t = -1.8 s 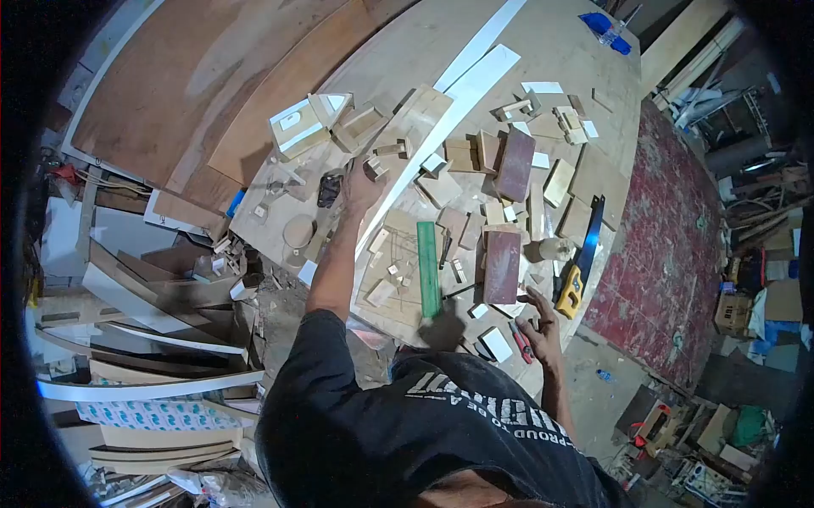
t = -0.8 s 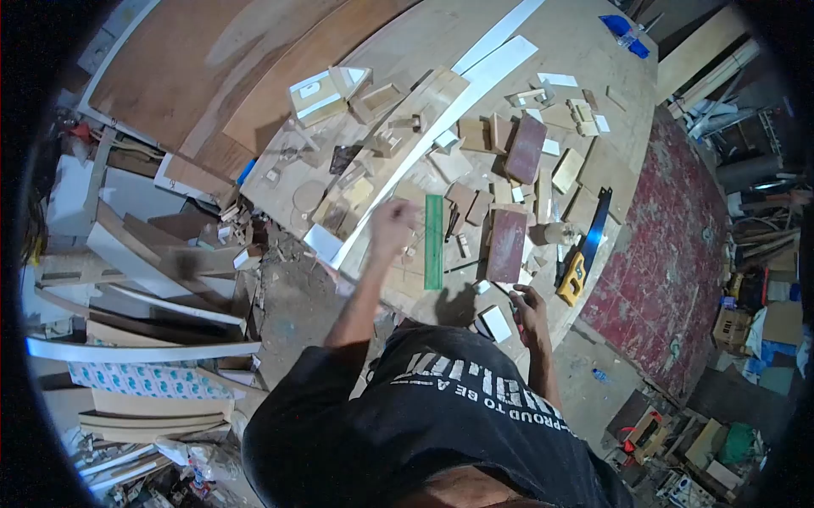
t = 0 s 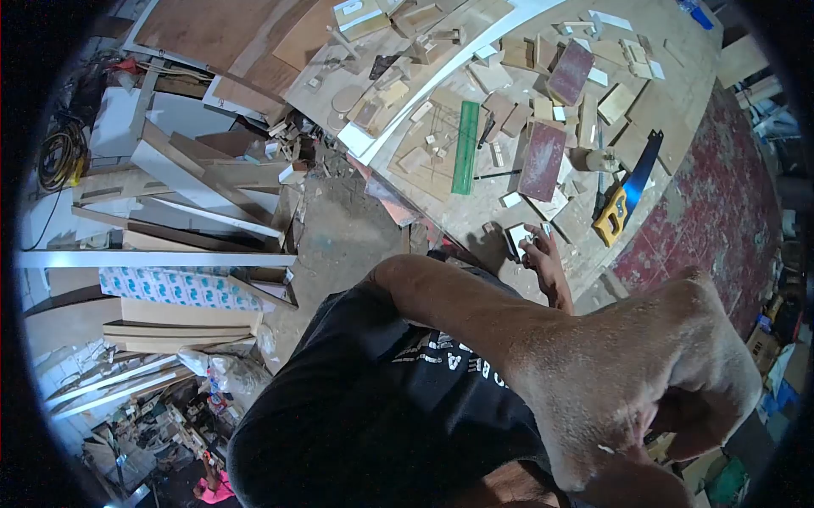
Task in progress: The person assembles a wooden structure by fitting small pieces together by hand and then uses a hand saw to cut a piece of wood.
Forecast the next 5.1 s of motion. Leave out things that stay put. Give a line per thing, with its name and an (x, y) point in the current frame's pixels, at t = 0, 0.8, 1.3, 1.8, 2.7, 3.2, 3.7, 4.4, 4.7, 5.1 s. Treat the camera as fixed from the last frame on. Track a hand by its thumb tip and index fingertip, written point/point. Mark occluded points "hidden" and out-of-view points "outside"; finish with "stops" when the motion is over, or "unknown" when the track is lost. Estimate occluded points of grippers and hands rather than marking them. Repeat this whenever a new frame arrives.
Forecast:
flat brown rectangular wood piece: (366, 114) (366, 114) (366, 114) (366, 114) (366, 114) (370, 111) (355, 101) (453, 96) (457, 93) (463, 89)
left hand: outside/(679, 441) (461, 190)/(464, 185) (416, 149)/(419, 136) (398, 165)/(400, 173) (363, 120)/(357, 115) (373, 123)/(363, 107) (364, 103)/(355, 93) (450, 104)/(444, 91) (471, 90)/(467, 80) (393, 81)/(389, 79)
right hand: (521, 243)/(524, 228) (500, 166)/(502, 150) (420, 155)/(424, 153) (420, 167)/(424, 158) (473, 199)/(478, 198) (472, 205)/(479, 192) (476, 201)/(477, 195) (477, 198)/(481, 197) (488, 199)/(491, 199) (469, 136)/(472, 136)

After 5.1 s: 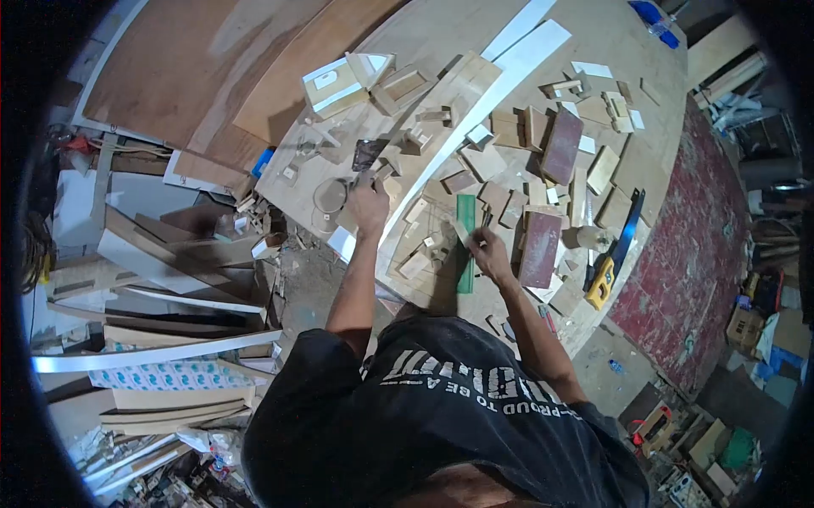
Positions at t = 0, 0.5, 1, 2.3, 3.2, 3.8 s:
small wooden panel with a hole: (379, 175) (394, 189) (416, 227) (378, 173) (424, 197) (458, 220)
left hand: (384, 180)/(378, 175) (395, 193)/(395, 179) (425, 234)/(417, 217) (383, 176)/(374, 173) (436, 211)/(431, 205) (449, 233)/(455, 223)
right hand: (471, 239)/(472, 236) (465, 226)/(463, 211) (445, 225)/(434, 230) (440, 252)/(437, 247) (471, 216)/(469, 196) (474, 230)/(478, 224)

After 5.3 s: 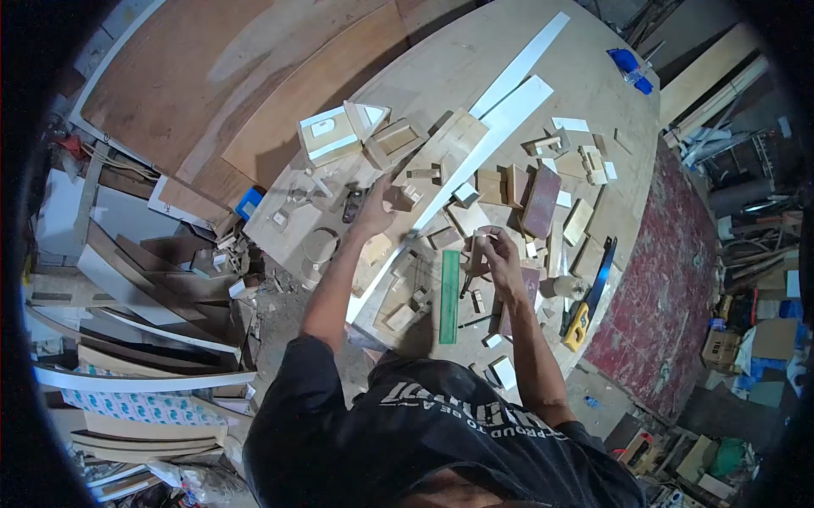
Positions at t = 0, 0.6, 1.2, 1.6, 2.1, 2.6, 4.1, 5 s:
small boxy wooden model structure: (403, 197) (414, 209) (445, 225) (447, 229) (453, 243) (460, 256) (453, 277) (453, 282)
small wooden panel with a hole: (480, 248) (457, 249) (461, 251) (464, 255) (472, 260) (481, 272) (470, 285) (469, 289)
left hand: (395, 208)/(391, 174) (419, 218)/(414, 209) (450, 243)/(445, 226) (452, 252)/(446, 229) (470, 263)/(460, 234) (469, 272)/(462, 248) (457, 293)/(453, 264) (457, 295)/(454, 270)
right hand: (481, 238)/(478, 232) (462, 239)/(462, 229) (466, 247)/(466, 236) (471, 248)/(472, 234) (483, 258)/(485, 252) (500, 263)/(498, 273) (484, 270)/(480, 283) (480, 271)/(481, 280)

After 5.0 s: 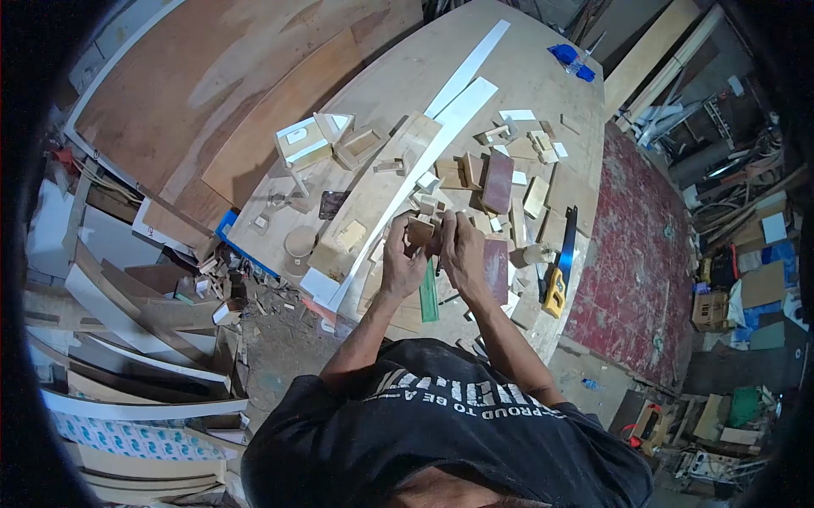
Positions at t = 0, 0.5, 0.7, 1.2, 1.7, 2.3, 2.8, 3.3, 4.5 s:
left hand: (428, 242)/(421, 219) (427, 242)/(416, 219) (423, 241)/(413, 217) (428, 246)/(415, 208) (426, 245)/(414, 205) (430, 253)/(419, 210) (428, 247)/(418, 209) (429, 253)/(421, 215) (410, 251)/(414, 224)
right hand: (444, 215)/(447, 228) (442, 213)/(444, 229) (449, 216)/(449, 236) (442, 222)/(448, 232) (442, 226)/(447, 228) (442, 226)/(448, 237) (447, 230)/(451, 232) (443, 235)/(450, 238) (436, 250)/(441, 225)

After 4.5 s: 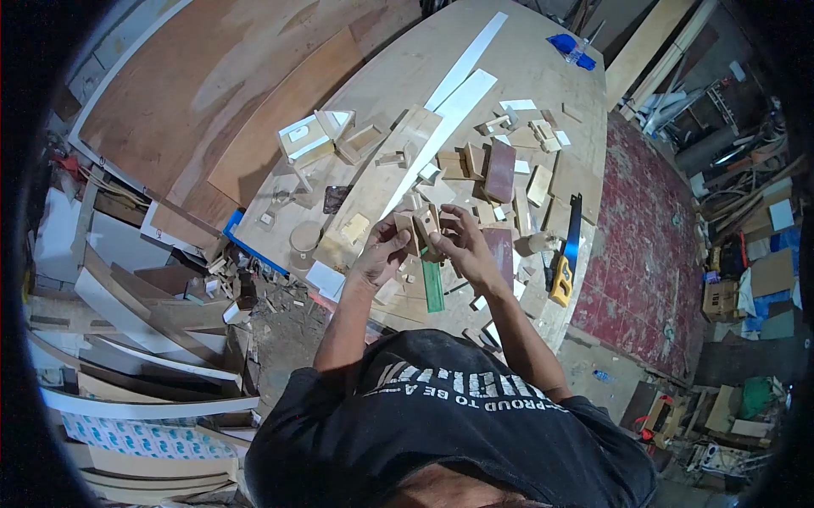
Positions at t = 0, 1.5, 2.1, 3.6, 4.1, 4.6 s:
small boxy wooden model structure: (413, 230) (317, 285) (346, 248) (409, 240) (365, 181) (371, 182)
small wooden panel with a hole: (429, 229) (322, 311) (364, 273) hidden hidden hidden
narrow wooden piece with end block: (392, 159) (398, 153) (373, 226) (426, 234) (376, 187) (378, 189)
left hand: (409, 237)/(413, 212) (300, 287)/(309, 271) (310, 253)/(337, 220) (422, 258)/(405, 209) (381, 186)/(361, 171) (384, 189)/(360, 167)
right hand: (434, 235)/(439, 211) (395, 163)/(386, 156) (378, 236)/(367, 210) (438, 218)/(424, 217) (479, 238)/(476, 230) (480, 249)/(479, 242)

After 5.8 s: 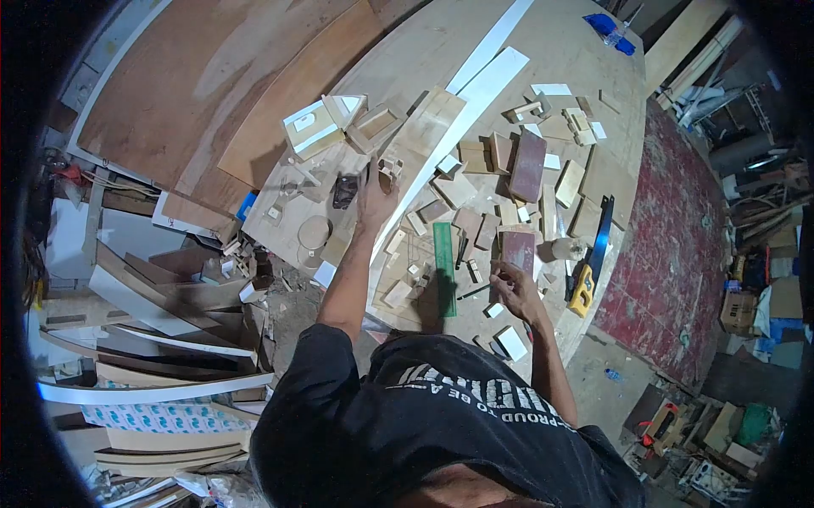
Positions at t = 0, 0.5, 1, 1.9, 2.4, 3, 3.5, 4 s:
left hand: (393, 184)/(372, 155) (392, 187)/(378, 156) (388, 177)/(380, 161) (388, 174)/(386, 153) (380, 186)/(387, 168) (371, 183)/(376, 171) stops
right hand: (492, 278)/(494, 265) (490, 281)/(493, 267) (487, 284)/(488, 269) (487, 285)/(490, 270) (462, 263)/(462, 248) (396, 191)/(397, 179) (393, 180)/(394, 167) (396, 184)/(399, 178)

